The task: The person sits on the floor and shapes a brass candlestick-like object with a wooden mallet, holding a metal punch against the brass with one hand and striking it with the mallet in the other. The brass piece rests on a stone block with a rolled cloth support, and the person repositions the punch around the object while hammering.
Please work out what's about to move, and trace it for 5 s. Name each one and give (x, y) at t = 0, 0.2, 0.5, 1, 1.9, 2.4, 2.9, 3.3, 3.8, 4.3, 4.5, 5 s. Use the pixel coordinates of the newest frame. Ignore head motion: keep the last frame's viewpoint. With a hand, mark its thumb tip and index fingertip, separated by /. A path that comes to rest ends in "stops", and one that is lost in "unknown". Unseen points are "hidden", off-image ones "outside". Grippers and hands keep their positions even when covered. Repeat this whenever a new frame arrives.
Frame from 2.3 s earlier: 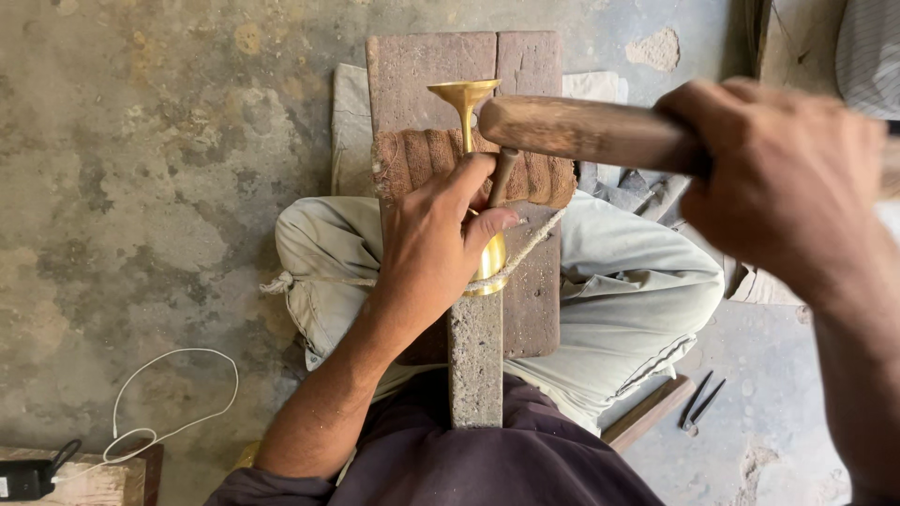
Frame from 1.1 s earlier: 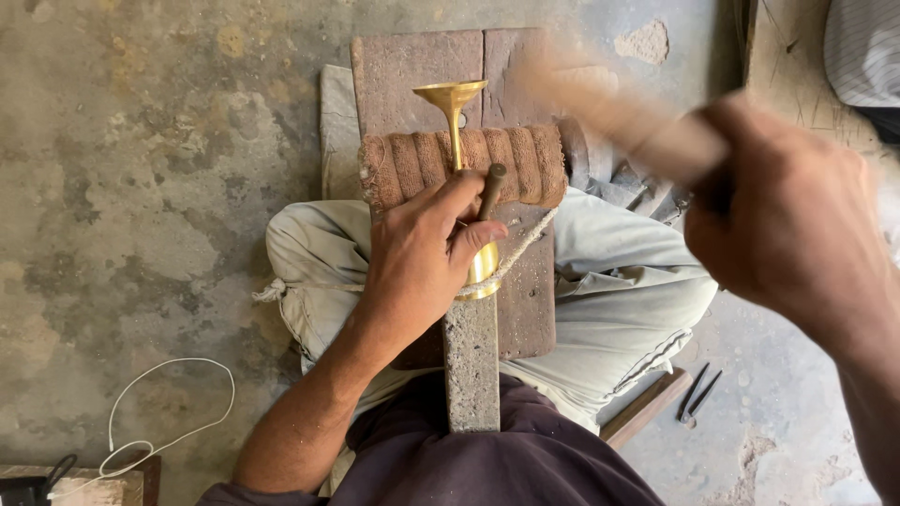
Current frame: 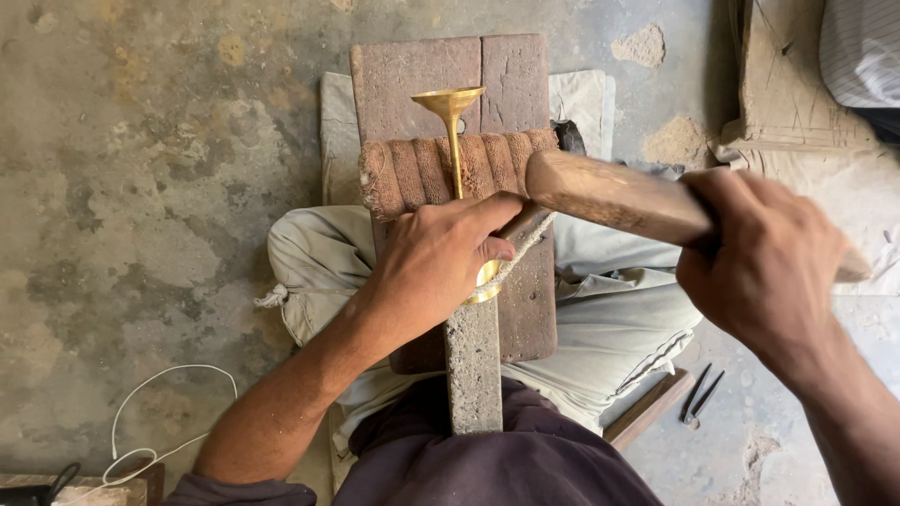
wooden mallet: (682, 214) (683, 228) (683, 221) (703, 219) (682, 257) (736, 289) (504, 198) (537, 202) (640, 248) (699, 192) (689, 210) (701, 232)
metal punch: (517, 229) (515, 230) (511, 229) (510, 231) (528, 258) (518, 262) (425, 278) (413, 261) (517, 205) (525, 210) (533, 217) (550, 227)
left hand: (519, 242)/(519, 214) (516, 250)/(507, 221) (507, 250)/(506, 221) (506, 253)/(506, 222) (492, 263)/(545, 244) (496, 267)/(538, 250) (438, 295)/(426, 274) (431, 278)/(415, 258) (527, 237)/(519, 191) (533, 245)/(524, 200) (540, 249)/(538, 203) (543, 254)/(552, 217)
right hand: (694, 223)/(696, 180) (692, 232)/(700, 189) (690, 247)/(695, 211) (686, 257)/(703, 203) (667, 262)/(678, 228) (671, 279)/(688, 260) (478, 248)/(520, 219) (500, 242)/(516, 202) (604, 285)/(629, 228) (702, 224)/(711, 175) (691, 247)/(694, 199) (648, 273)/(667, 231)

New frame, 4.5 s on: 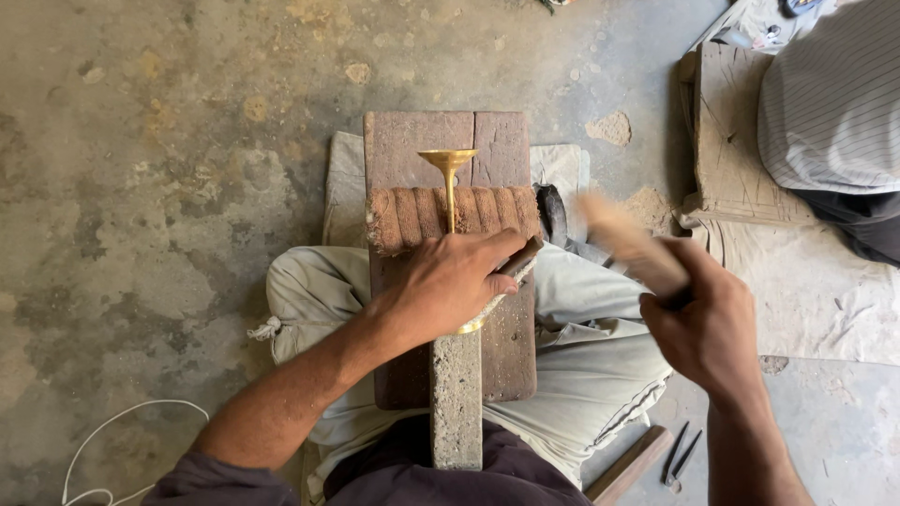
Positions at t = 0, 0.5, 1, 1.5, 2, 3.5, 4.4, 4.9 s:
wooden mallet: (650, 263) (664, 285) (625, 314) (669, 320) (634, 333) (649, 310) (704, 293) (662, 276)
metal punch: (515, 261) (530, 271) (528, 288) (523, 296) (519, 303) (492, 308) (487, 310) (473, 303)
left hand: (520, 290)/(519, 250) (523, 296)/(531, 264) (507, 291)/(540, 280) (498, 298)/(535, 285) (492, 310)/(527, 297) (487, 314)/(513, 296) (483, 319)/(499, 302) (472, 319)/(483, 292)
right hand: (653, 295)/(653, 253) (619, 321)/(634, 283) (615, 341)/(631, 306) (616, 344)/(646, 313) (627, 343)/(641, 310) (636, 310)/(632, 278) (638, 298)/(653, 272) (621, 299)/(628, 263)

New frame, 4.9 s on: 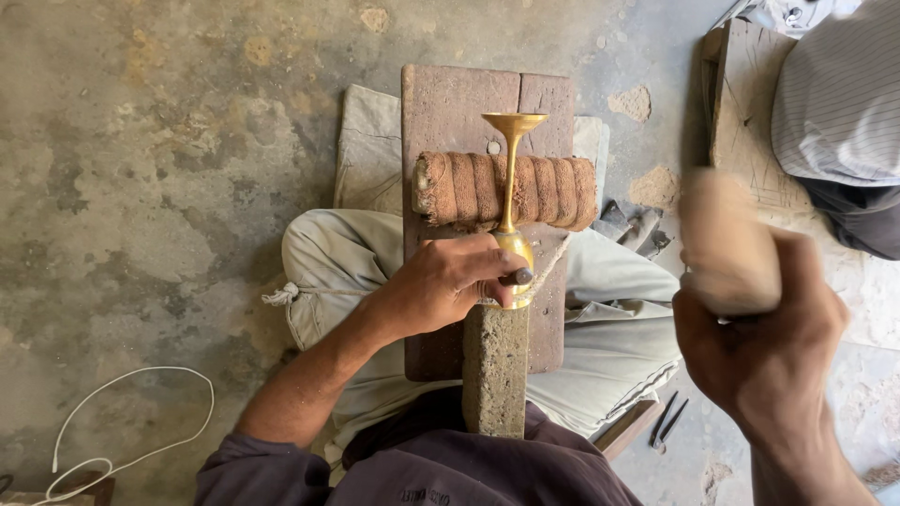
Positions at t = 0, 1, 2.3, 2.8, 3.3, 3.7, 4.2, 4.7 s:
wooden mallet: (734, 260) (541, 217) (645, 293) (594, 329) (602, 327) stops
metal punch: (515, 278) (452, 276) (254, 387) hidden hidden hidden hidden hidden
small black tool case: hidden hidden hidden hidden hidden (327, 488) (301, 451) (293, 405)
left hand: (510, 294)/(529, 267) (467, 291)/(454, 280) (276, 360)/(258, 362) (324, 420)/(325, 401) (370, 501)/(338, 488) (348, 467)/(290, 460) (329, 434)/(291, 448) (313, 398)/(266, 400)
right hand: (685, 281)/(699, 245) (515, 259)/(514, 219) (614, 316)/(641, 290) (572, 335)/(600, 301) (576, 329)/(607, 301) stops

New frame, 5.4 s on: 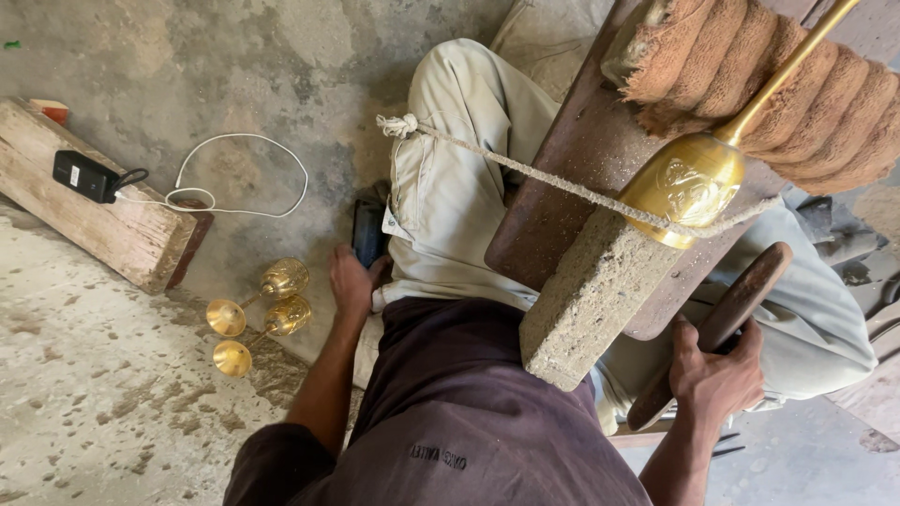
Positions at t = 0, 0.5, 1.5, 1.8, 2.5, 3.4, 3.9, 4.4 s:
wooden mallet: (714, 330) (717, 328) (699, 334) (693, 336) (689, 343) outside outside outside
metal punch: hidden hidden hidden hidden (470, 144) (693, 121) (737, 145) (746, 201)
small black tool case: (368, 232) (369, 234) (387, 239) stops
left hand: (394, 243)/(349, 230) (402, 250)/(346, 234) (389, 218)/(384, 202) (388, 217)/(384, 197) (493, 162)/(479, 122) (725, 163)/(683, 140) (733, 193)/(738, 138) (721, 229)/(750, 186)
right hand: (681, 318)/(741, 308) (685, 313)/(744, 307) (669, 321)/(728, 314) (665, 322)/(726, 315) (666, 333)/(716, 323) outside outside (861, 326)/outside

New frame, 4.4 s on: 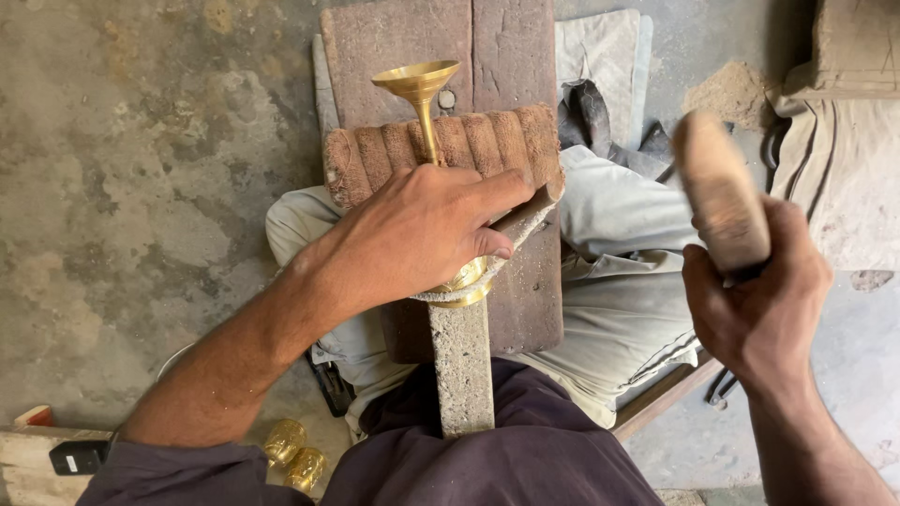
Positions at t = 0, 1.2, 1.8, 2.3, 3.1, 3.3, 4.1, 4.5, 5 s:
wooden mallet: (731, 218) (584, 221) (570, 248) (678, 188) (735, 91) (669, 162) (703, 165) (670, 209) (700, 173)
metal punch: (517, 219) (355, 254) (406, 285) (380, 242) (462, 203) (470, 211) (470, 218) (479, 231) (478, 227)
left hand: (511, 253)/(516, 205) (394, 264)/(368, 255) (430, 294)/(418, 270) (415, 258)/(394, 231) (484, 236)/(468, 189) (485, 244)/(465, 207) (485, 252)/(471, 210) (492, 260)/(481, 221) (492, 261)/(472, 228)
right hand: (696, 241)/(726, 213) (575, 275)/(581, 228) (559, 289)/(573, 239) (664, 235)/(714, 153) (706, 176)/(770, 70) (744, 187)/(722, 95) (771, 197)/(770, 103) (757, 241)/(732, 155) (733, 212)/(726, 145)

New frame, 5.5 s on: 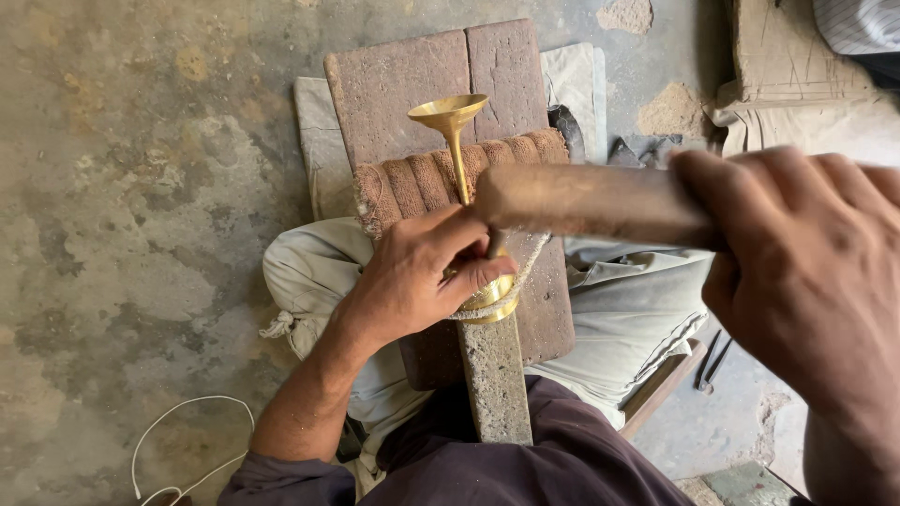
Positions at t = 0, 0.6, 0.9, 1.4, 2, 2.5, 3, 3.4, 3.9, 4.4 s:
wooden mallet: (661, 207) (697, 177) (602, 175) (653, 184) (676, 263) (663, 242) (674, 225) (726, 218) (735, 256) (673, 301)
metal punch: (495, 246) (453, 252) (452, 265) (501, 265) (556, 266) (550, 262) (501, 256) (529, 235) (556, 257) (556, 284)
left hand: (515, 273)/(491, 240) (486, 265)/(459, 248) (489, 271)/(463, 263) (510, 272)/(490, 236) (530, 252)/(565, 252) (526, 268)/(548, 252) (522, 267)/(509, 238) (532, 264)/(533, 222) (522, 246)/(561, 249) (516, 266)/(566, 275)
right hand: (726, 222)/(735, 158) (758, 205)/(752, 127) (641, 142)/(614, 115) (699, 187)/(684, 131) (685, 262)/(695, 239) (681, 241)/(690, 216) (745, 237)/(723, 184) (749, 225)/(758, 190) (672, 267)/(689, 237) (664, 304)/(680, 280)

